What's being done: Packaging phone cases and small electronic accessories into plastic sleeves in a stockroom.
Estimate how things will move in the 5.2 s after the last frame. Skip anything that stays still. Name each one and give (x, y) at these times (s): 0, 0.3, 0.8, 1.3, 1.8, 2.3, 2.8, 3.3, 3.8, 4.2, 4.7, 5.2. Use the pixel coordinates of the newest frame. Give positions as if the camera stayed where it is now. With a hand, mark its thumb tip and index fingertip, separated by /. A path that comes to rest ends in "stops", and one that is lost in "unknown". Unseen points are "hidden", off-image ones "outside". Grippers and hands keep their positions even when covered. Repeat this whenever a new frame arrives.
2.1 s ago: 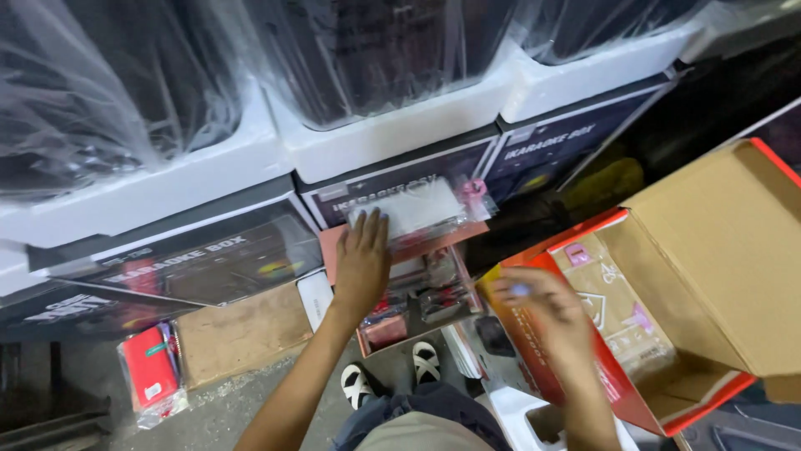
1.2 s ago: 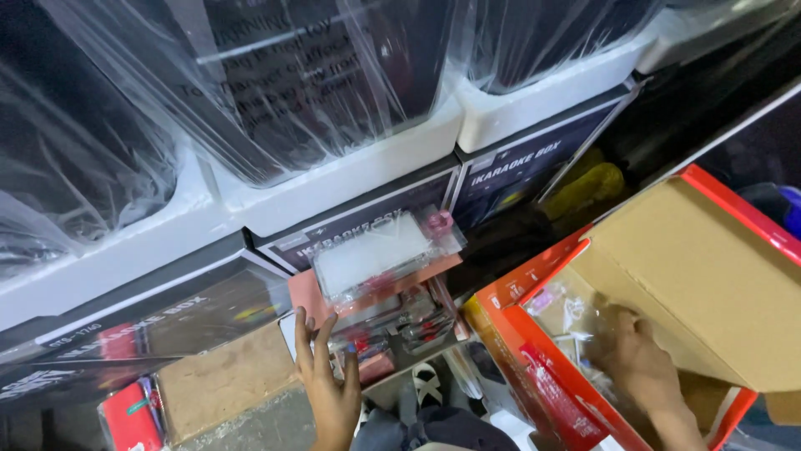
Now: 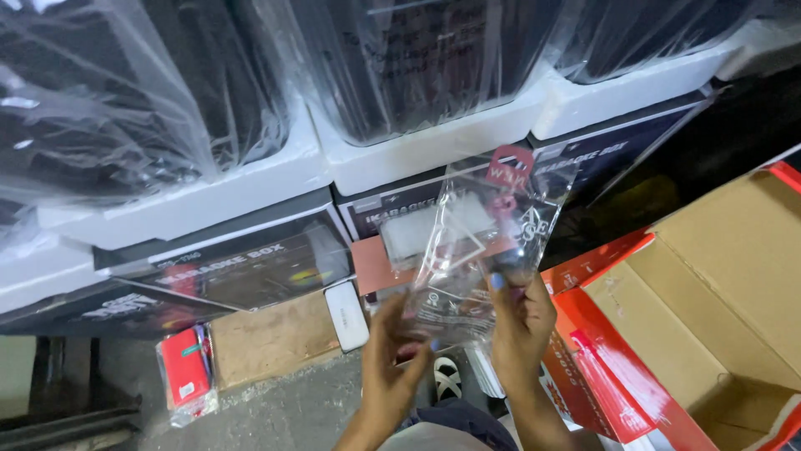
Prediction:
clear plastic sleeve with pink hang tag: (482, 244) (445, 238) (409, 261) (408, 272) (292, 321) (170, 416) (223, 418) (176, 376) (246, 266) (289, 253) (311, 239) (260, 266)
black-edged phone case with barcode insert: (347, 314) (347, 314) (347, 314) (347, 314) (347, 314) (347, 314) (328, 322) (347, 361) (465, 334) (418, 394) (420, 382) (397, 363)
left hand: (431, 345)/(401, 298) (390, 345)/(380, 320) (351, 361)/(326, 344) (355, 429)/(356, 415) (326, 443)/(316, 405) outside/(250, 429) (287, 434)/(297, 417) (278, 426)/(250, 397) (314, 356)/(293, 324) (346, 345)/(336, 322) (352, 345)/(350, 336) (356, 340)/(348, 333)
right hand: (494, 279)/(491, 280) (466, 274)/(465, 267) (442, 281)/(437, 264) (414, 283)/(402, 281) (321, 328)/(312, 342) (340, 328)/(352, 310) (324, 356)/(337, 311) (367, 370)/(360, 331) (487, 334)/(452, 321) (439, 376)/(429, 354) (442, 369)/(442, 344) (423, 361)/(431, 335)

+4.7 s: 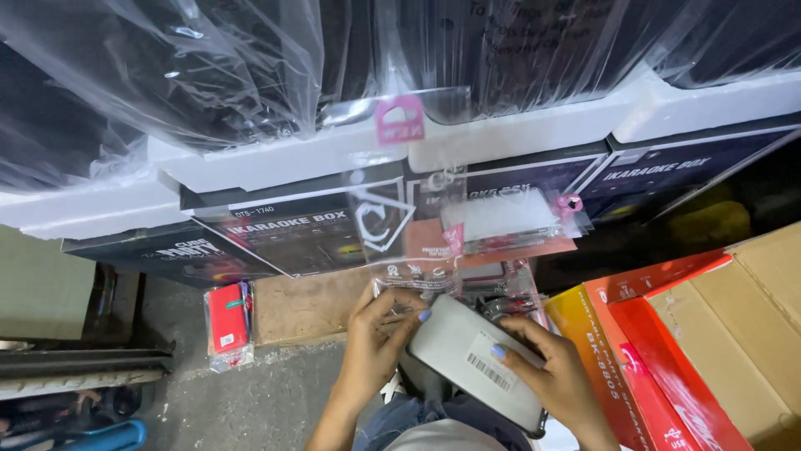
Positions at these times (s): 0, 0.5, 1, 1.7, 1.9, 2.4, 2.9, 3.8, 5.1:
clear plastic sleeve with pink hang tag: (407, 207) (363, 223) (370, 203) (360, 206) (360, 208) (271, 267) (335, 262) (414, 270) (494, 272)
black-edged phone case with barcode insert: (478, 363) (459, 341) (452, 339) (449, 336) (457, 337) (410, 373) (403, 337) (419, 288) (505, 276)
left hand: (421, 315)/(421, 306) (431, 311)/(425, 303) (411, 330)/(348, 295) (390, 326)/(380, 302) (407, 336)/(400, 314) (339, 357)/(386, 258) (381, 337)/(423, 285) (421, 367)/(453, 327) (466, 345)/(419, 279)
right hand: (497, 356)/(499, 332) (481, 344)/(491, 321) (472, 339)/(475, 320) (474, 340)/(487, 321) (484, 339)/(496, 320) (447, 368)/(457, 342) (454, 350)/(486, 298) (431, 378)/(474, 300) (510, 377)/(511, 350)

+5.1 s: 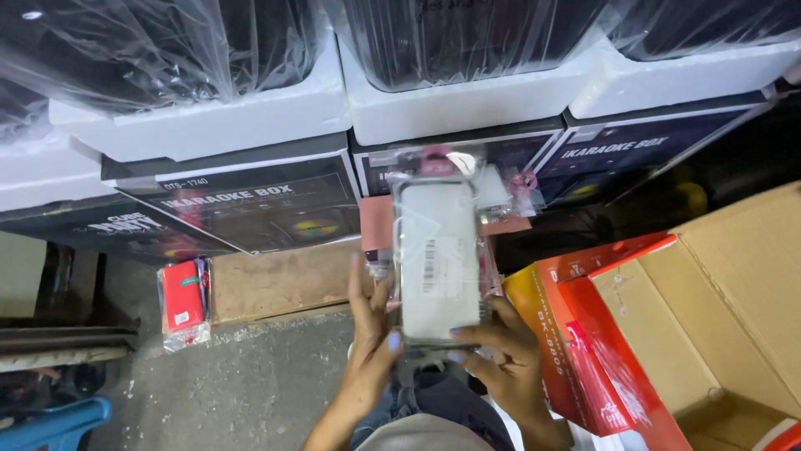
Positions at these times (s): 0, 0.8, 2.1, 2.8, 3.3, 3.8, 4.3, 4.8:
clear plastic sleeve with pink hang tag: (437, 254) (489, 235) (490, 222) (491, 228) (476, 242) (429, 255) (328, 250) (329, 292)
black-edged phone case with barcode insert: (437, 261) (484, 247) (488, 236) (489, 240) (474, 253) (434, 269) (342, 262) (339, 303)
left hand: (402, 331)/(361, 262) (456, 334)/(456, 320) (469, 347)/(416, 298) (475, 324)/(471, 292) (461, 338)/(459, 308) (411, 352)/(412, 343) (300, 316)/(293, 253) (350, 319)/(341, 293)
right hand: (451, 361)/(451, 335) (520, 345)/(524, 310) (515, 306)/(572, 248) (513, 311)/(558, 250) (595, 305)/(526, 288) (516, 326)/(499, 316) (434, 317)/(434, 312) (389, 255)/(390, 235)

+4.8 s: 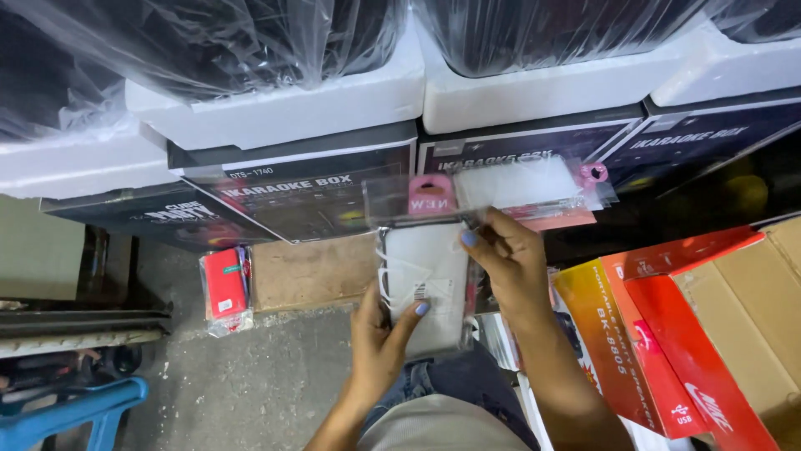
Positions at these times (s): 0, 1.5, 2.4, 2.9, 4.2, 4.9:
clear plastic sleeve with pink hang tag: (425, 273) (382, 243) (403, 242) stops
black-edged phone case with barcode insert: (425, 286) (381, 242) (401, 242) stops
transparent phone case in plastic sleeve: (522, 184) (522, 184) (522, 184) (522, 207) (434, 174) (471, 177)
left hand: (422, 304)/(411, 278) (377, 303)/(378, 286) (379, 289)/(350, 276) (399, 294)/(389, 270) (468, 302)/(467, 280) (475, 302)/(468, 285)
right hand: (466, 240)/(465, 221) (479, 316)/(468, 303) (517, 239)/(519, 211) (512, 237)/(497, 226) (522, 307)/(531, 296) (524, 294)/(541, 290)

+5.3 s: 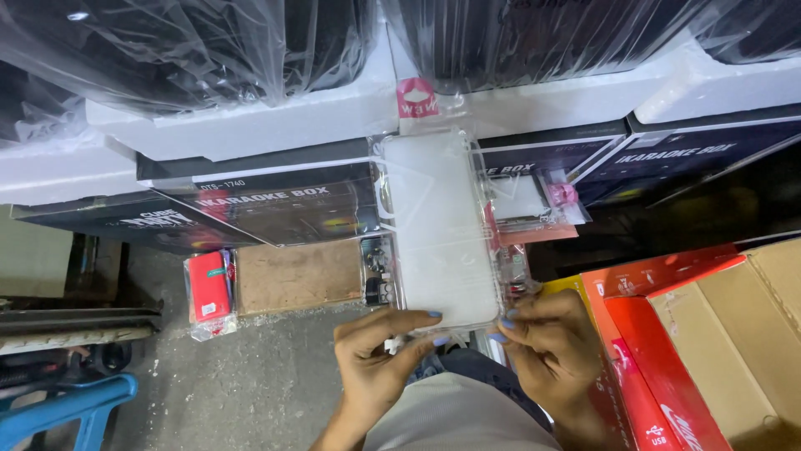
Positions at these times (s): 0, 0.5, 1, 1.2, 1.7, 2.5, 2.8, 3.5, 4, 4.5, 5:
transparent phone case in plastic sleeve: (438, 222) (452, 217) (460, 214) (450, 218) (451, 231) (438, 274) (444, 278) (466, 232) (495, 243) (489, 242) (444, 244)
left hand: (435, 340)/(430, 320) (432, 343)/(433, 337) (407, 365)/(422, 311) (438, 343)/(418, 267) (419, 335)/(428, 315) (428, 339)/(429, 325) (435, 342)/(438, 334) (444, 354)/(434, 346) (441, 359)/(432, 353) (449, 361)/(442, 360) (447, 359)/(445, 333)
right hand: (498, 325)/(511, 324) (541, 339)/(510, 350) (485, 337)/(505, 324) (476, 345)/(490, 330) (473, 333)/(487, 320) (466, 335)/(471, 285) (470, 346)/(475, 293) (482, 342)/(499, 319) (478, 348)/(502, 331) (487, 341)/(532, 311) (476, 346)/(473, 327)

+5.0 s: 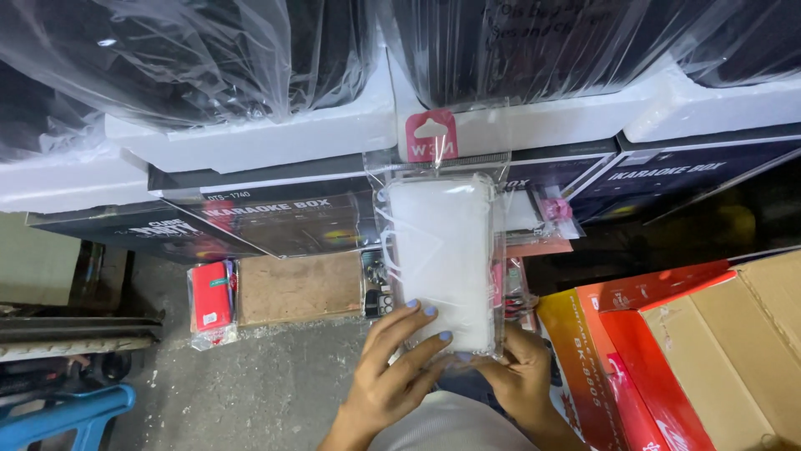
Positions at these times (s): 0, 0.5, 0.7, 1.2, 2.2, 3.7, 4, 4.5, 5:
transparent phone case in plastic sleeve: (442, 251) (444, 252) (445, 246) (433, 241) (473, 240) (451, 247) (443, 243) (431, 252) (350, 308)
left hand: (442, 363)/(440, 336) (434, 346)/(420, 353) (434, 345)/(421, 355) (431, 345)/(417, 348) (424, 317)/(416, 315) (435, 332)/(426, 309) (437, 321)/(423, 290) (405, 340)/(419, 294) (323, 334)/(274, 282)
right hand: (472, 353)/(469, 334) (462, 355)/(456, 330) (463, 352)/(460, 326) (461, 351)/(455, 319) (493, 329)/(478, 317) (455, 333)/(507, 273) (454, 328)/(498, 261) (472, 327)/(467, 292) (410, 307)/(397, 302)

